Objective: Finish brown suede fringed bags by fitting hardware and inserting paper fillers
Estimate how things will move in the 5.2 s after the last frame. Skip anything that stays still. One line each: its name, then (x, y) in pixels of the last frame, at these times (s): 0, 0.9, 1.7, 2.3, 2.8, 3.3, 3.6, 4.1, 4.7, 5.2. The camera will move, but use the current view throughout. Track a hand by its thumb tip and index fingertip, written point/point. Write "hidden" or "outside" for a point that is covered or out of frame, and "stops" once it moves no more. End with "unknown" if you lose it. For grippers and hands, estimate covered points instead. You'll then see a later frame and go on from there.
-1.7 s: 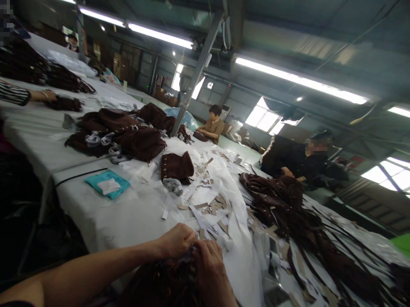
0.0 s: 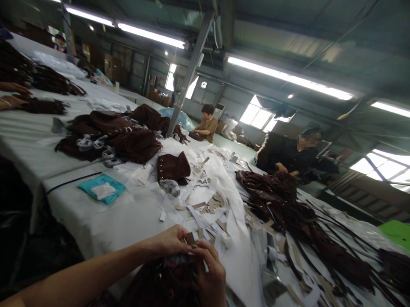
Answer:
brown suede fringed bag: (165, 283) (173, 283) (180, 278) (186, 242) (175, 242) (175, 242) (173, 243) (170, 242) stops
white paper-wrapped hardware bundle: (188, 245) (200, 243) (208, 253) (213, 216) (209, 236) (202, 239) (199, 240) (198, 245) (198, 249) (194, 245)
left hand: (196, 253)/(192, 255) (195, 250)/(199, 253) (204, 272)/(222, 245) (217, 225)/(219, 217) (212, 235)/(207, 238) (208, 243)/(203, 241) (206, 245)/(201, 243) (210, 234)/(201, 239) (208, 241)/(201, 243) (194, 247)/(200, 240)
right hand: (199, 254)/(192, 253) (204, 249)/(206, 242) (215, 252)/(211, 255) (226, 212)/(222, 211) (214, 232)/(210, 229) (210, 239)/(209, 240) (208, 242)/(207, 238) (205, 247)/(202, 238) (202, 242)/(201, 244) (198, 244)/(198, 247)

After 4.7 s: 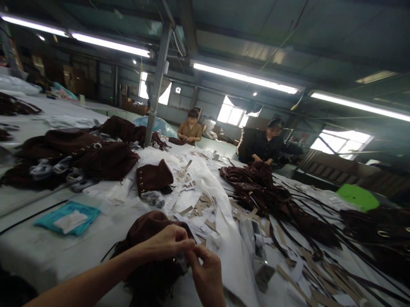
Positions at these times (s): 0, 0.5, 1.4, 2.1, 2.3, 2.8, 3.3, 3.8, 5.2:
brown suede fringed bag: (152, 260) (150, 258) (152, 259) (149, 254) (147, 254) (146, 252) stops
white paper-wrapped hardware bundle: (183, 258) (178, 255) (183, 244) (185, 243) (185, 241) (184, 244) (182, 242) (181, 242) (185, 254)
left hand: (192, 246)/(186, 250) (178, 257)/(183, 247) (185, 248)/(188, 248) (185, 247)/(188, 244) (187, 240)/(187, 238) (184, 238)/(180, 243) (183, 237)/(178, 242) (181, 237)/(178, 241) (183, 257)/(184, 260)
right hand: (187, 249)/(186, 250) (183, 252)/(184, 255) (194, 243)/(189, 251) (194, 247)/(188, 241) (192, 239)/(192, 230) (279, 259)/(276, 270) (271, 258)/(271, 267) (272, 284)/(272, 297) (189, 253)/(185, 272)

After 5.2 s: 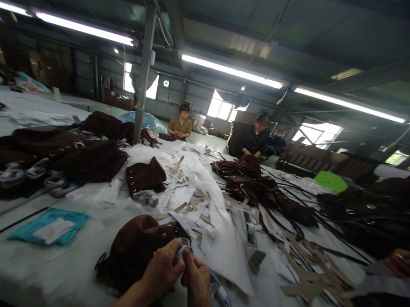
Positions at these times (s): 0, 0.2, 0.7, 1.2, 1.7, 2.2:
white paper-wrapped hardware bundle: (183, 250) (183, 251) (179, 246) (176, 246) (142, 190) (135, 201)
left hand: (181, 253)/(182, 256) (183, 254)/(182, 257) (177, 243)/(175, 246) (175, 242)/(177, 228) (146, 188)/(145, 185) (139, 210)/(132, 206)
right hand: (187, 249)/(184, 267) (188, 252)/(182, 265) (182, 250)/(179, 260) (182, 252)/(180, 236) (174, 256)/(179, 233) (179, 218)/(178, 226)

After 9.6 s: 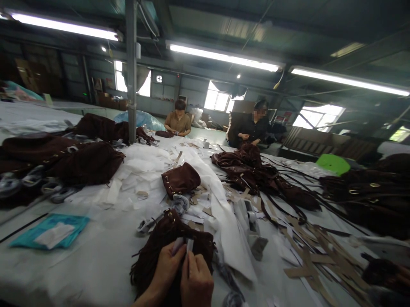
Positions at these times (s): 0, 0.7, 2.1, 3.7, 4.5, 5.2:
folded white paper sleeve: (184, 250) (181, 251) (176, 258) (179, 254) (178, 252) (181, 255)
left hand: (189, 243)/(188, 250) (184, 240)/(184, 245) (180, 255)/(184, 247) (181, 253)/(181, 254) (180, 252)/(182, 258) (182, 249)/(182, 258)
right hand: (189, 256)/(186, 252) (190, 247)/(187, 249) (185, 241)/(185, 253) (266, 250)/(266, 261) (183, 246)/(185, 258) (195, 243)/(187, 256)

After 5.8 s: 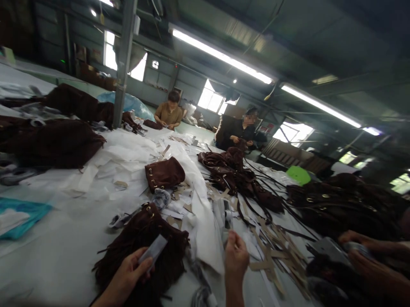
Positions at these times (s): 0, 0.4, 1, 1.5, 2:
right hand: (228, 229)/(225, 232) (235, 225)/(232, 234) (237, 244)/(235, 253) (159, 258)/(157, 270) (155, 251)/(153, 266)

